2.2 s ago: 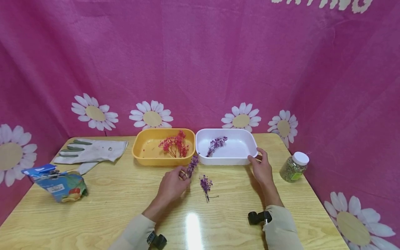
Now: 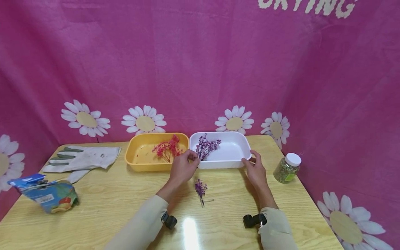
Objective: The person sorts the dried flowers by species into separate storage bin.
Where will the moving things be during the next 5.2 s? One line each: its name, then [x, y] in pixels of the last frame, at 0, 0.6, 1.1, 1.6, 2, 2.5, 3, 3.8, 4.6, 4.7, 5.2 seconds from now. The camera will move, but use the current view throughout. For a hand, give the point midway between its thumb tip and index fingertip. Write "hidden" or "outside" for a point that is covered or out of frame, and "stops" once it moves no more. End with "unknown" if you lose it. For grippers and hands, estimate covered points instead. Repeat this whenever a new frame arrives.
purple dried flower sprig: [202, 147] [205, 138] [210, 148] stops
small purple dried flower sprig: [201, 189] [201, 189] [201, 189] [201, 189] [201, 189] [201, 189] [201, 189] [201, 188] [200, 187] [199, 185] [197, 172]
left hand: [201, 157] [206, 148] [205, 148] [205, 153] [204, 161] [202, 170] [203, 179] [204, 188] [198, 187] [198, 184] [198, 173]

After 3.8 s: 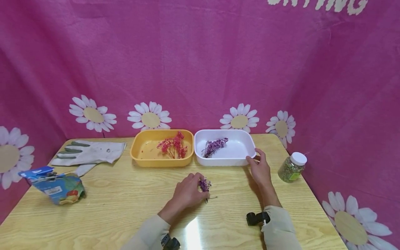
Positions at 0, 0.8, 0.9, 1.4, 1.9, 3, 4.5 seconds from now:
small purple dried flower sprig: [205, 185] [204, 184] [203, 182] [201, 169] [203, 158] [210, 143] [208, 148]
left hand: [208, 185] [202, 184] [202, 181] [202, 170] [204, 161] [208, 144] [201, 152]

